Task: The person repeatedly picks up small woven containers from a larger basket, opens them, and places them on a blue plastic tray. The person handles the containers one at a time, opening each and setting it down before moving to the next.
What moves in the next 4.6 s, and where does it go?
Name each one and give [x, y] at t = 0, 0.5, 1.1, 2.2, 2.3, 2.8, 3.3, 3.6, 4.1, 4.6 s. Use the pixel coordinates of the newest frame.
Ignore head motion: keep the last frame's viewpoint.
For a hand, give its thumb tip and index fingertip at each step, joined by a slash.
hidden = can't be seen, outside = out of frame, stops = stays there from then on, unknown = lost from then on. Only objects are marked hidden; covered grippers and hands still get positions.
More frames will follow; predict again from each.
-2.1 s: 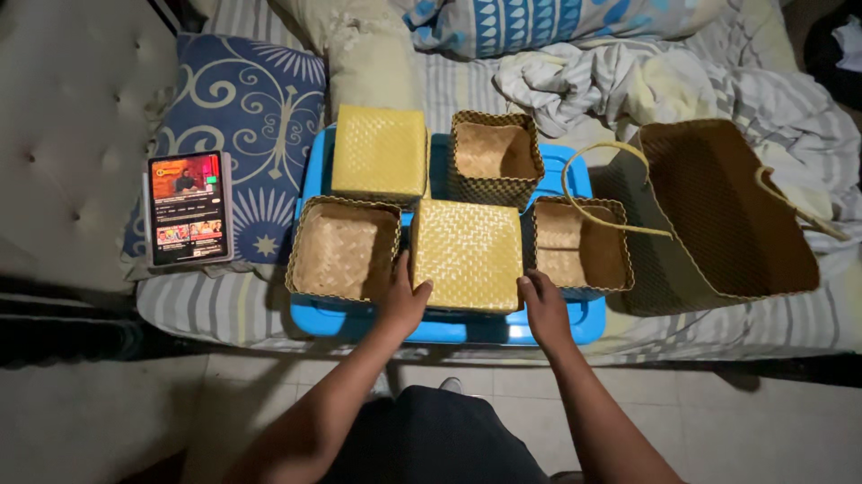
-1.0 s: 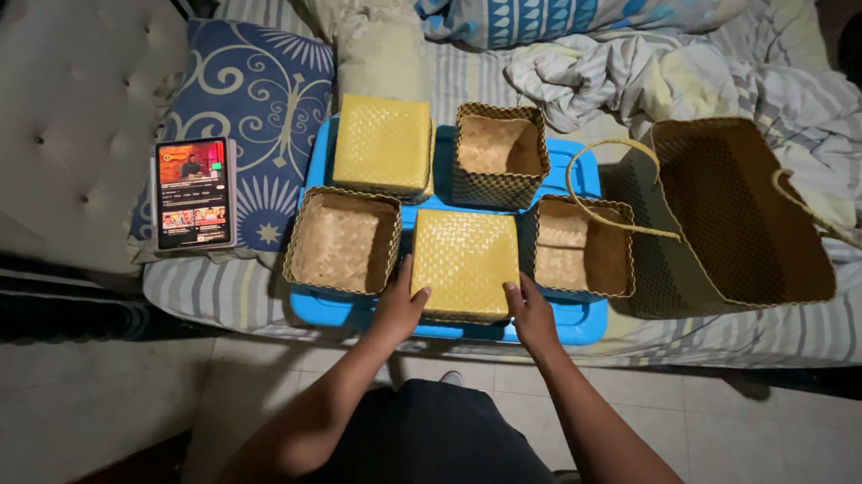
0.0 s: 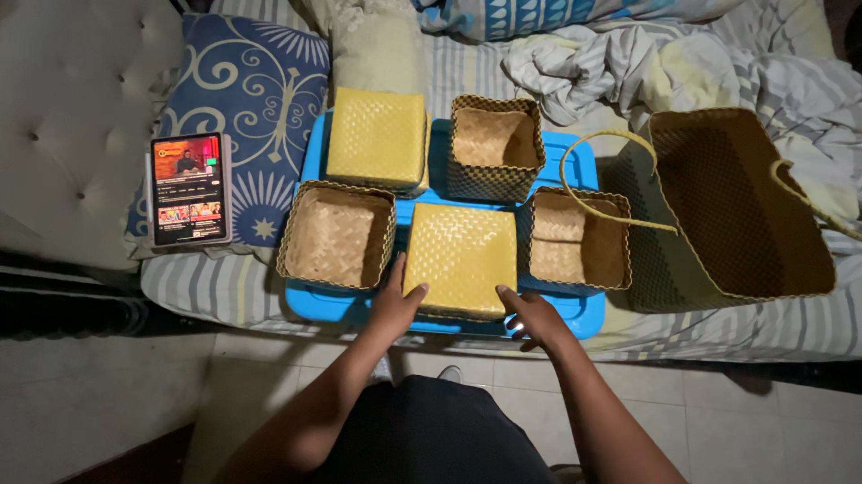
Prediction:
left hand: [424, 289]/[400, 253] [450, 280]/[429, 231] [477, 226]/[466, 199] [455, 239]/[427, 195] [443, 257]/[409, 220] [435, 278]/[406, 256] [428, 293]/[403, 265] [428, 294]/[403, 264] [424, 301]/[400, 275] [429, 303]/[401, 274]
right hand: [501, 288]/[510, 307] [516, 314]/[512, 301] [495, 313]/[501, 299] [522, 289]/[515, 285] [536, 280]/[520, 284] [519, 277]/[519, 288] [514, 294]/[509, 299] [512, 292]/[505, 305] stops

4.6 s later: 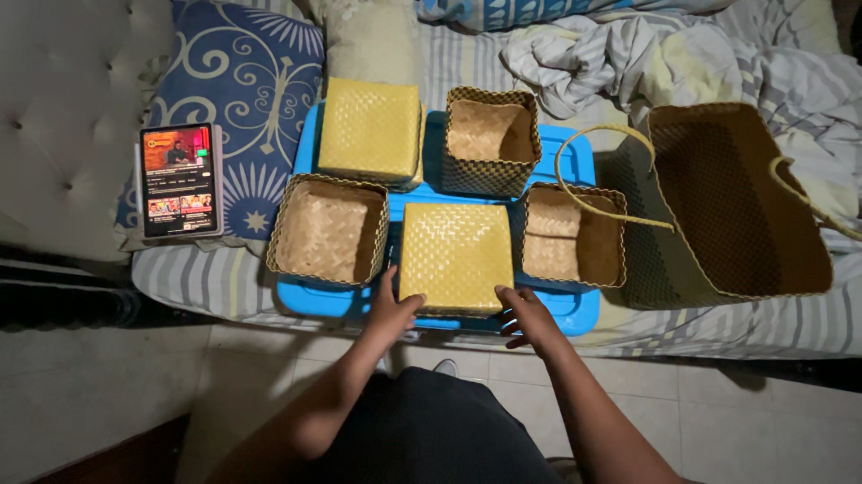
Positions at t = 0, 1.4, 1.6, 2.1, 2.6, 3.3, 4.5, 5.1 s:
woven box with yellow lid: [455, 258] [453, 263] [455, 261] [496, 230] [620, 207] [847, 204] [763, 227] [709, 266]
left hand: [422, 298]/[395, 269] [407, 276]/[387, 273] [401, 280]/[380, 274] [415, 241]/[411, 213] [525, 201]/[515, 177] [805, 205]/[735, 188] [757, 222]/[717, 203] [711, 270]/[688, 257]
right hand: [501, 288]/[504, 300] [499, 282]/[494, 283] [508, 285]/[506, 281] [585, 256]/[550, 249] [751, 248]/[696, 233] outside [848, 211]/[816, 218] [765, 252]/[765, 247]

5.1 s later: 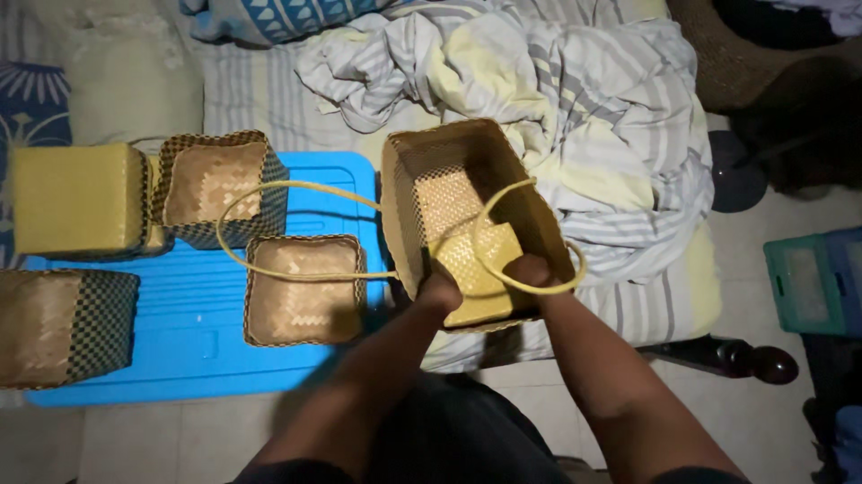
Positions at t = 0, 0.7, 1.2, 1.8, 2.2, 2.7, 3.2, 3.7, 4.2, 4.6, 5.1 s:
yellow woven lid: [75, 199] [75, 199] [75, 199] [75, 199] [75, 199] [75, 199] [75, 199] [75, 199] [75, 199] [75, 199] [89, 175]
left hand: [458, 286]/[444, 272] [484, 277]/[481, 258] [416, 211]/[417, 185] [376, 237]/[391, 200] [280, 275]/[358, 243] outside/[49, 349] outside/[10, 323] outside outside outside [35, 188]/[45, 178]
right hand: [504, 262]/[514, 254] [486, 249]/[496, 240] [422, 229]/[407, 216] [351, 265]/[365, 214] [320, 341]/[321, 268] [349, 267]/[289, 242] outside outside outside outside [110, 192]/[136, 180]

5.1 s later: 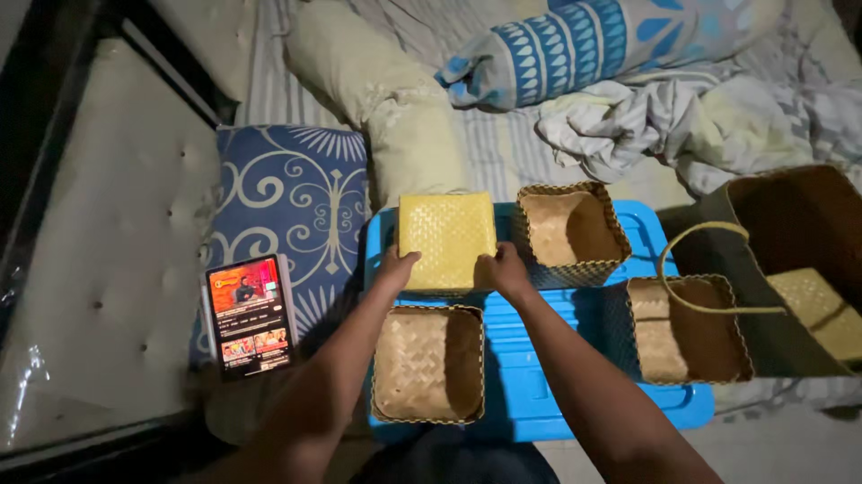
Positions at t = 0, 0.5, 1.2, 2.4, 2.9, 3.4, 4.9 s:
yellow woven lid: [447, 242] [457, 225] [433, 320] [427, 351] [428, 354] [434, 350] [428, 344]
wide checkered woven basket: [428, 363] [428, 363] [428, 363] [428, 363] [428, 363] [432, 407] [431, 394]
left hand: [419, 253]/[411, 246] [412, 241]/[390, 218] [382, 326]/[369, 310] [385, 372]/[366, 349] [385, 379]/[367, 355] [386, 374]/[370, 353] [384, 361]/[370, 335]
right hand: [483, 256]/[497, 245] [502, 248]/[502, 224] [490, 324]/[480, 329] [464, 379]/[488, 359] [460, 395]/[492, 366] [465, 399]/[485, 386] [474, 367]/[487, 340]

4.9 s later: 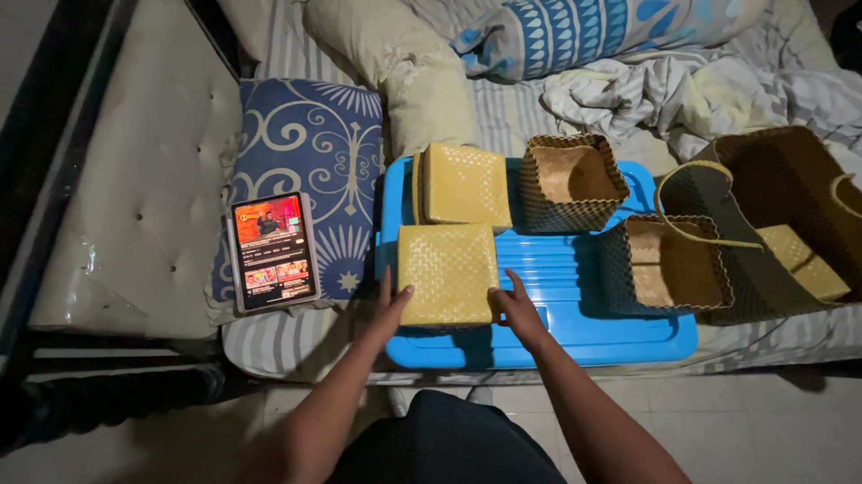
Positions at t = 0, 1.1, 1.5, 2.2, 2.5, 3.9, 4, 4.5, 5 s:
yellow woven lid: [447, 274] [492, 301] [557, 353] [752, 424] [784, 360] [853, 193] [850, 192] [781, 194] [763, 198]
wide checkered woven basket: [446, 324] [480, 319] [556, 373] [779, 461] [813, 390] outside outside [825, 195] hidden
left hand: [406, 289]/[390, 269] [440, 276]/[443, 259] [509, 318]/[512, 297] [712, 382]/[682, 356] [743, 332]/[715, 310] [849, 193]/[787, 176] outside/[796, 166] [795, 200]/[757, 173] [767, 228]/[763, 195]
right hand: [494, 288]/[504, 269] [556, 309]/[550, 313] [635, 374]/[625, 349] outside/[831, 441] outside/[840, 374] outside outside [838, 185]/[812, 181] [809, 204]/[808, 183]

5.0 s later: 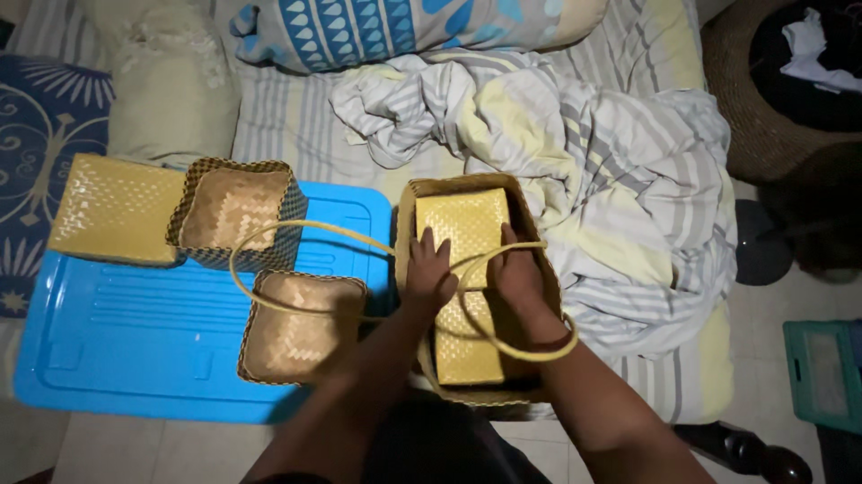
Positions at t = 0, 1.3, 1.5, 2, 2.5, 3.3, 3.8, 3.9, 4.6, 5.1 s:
tall checkered woven basket: [236, 212] [236, 212] [236, 212] [236, 212] [236, 212] [236, 212] [236, 212] [236, 212] [241, 201] [243, 190]
left hand: [450, 276]/[445, 236] [451, 256]/[449, 225] [431, 258]/[425, 221] [349, 338]/[365, 295] [170, 353]/[268, 355] [134, 371]/[194, 331] outside/[7, 330] outside [184, 218]/[181, 202] [151, 205]/[157, 177]
right hand: [496, 252]/[507, 225] [453, 266]/[445, 249] [432, 271]/[422, 258] [365, 325]/[379, 291] [194, 423]/[219, 352] [203, 357]/[212, 308] outside outside [232, 226]/[249, 197] [263, 194]/[275, 183]

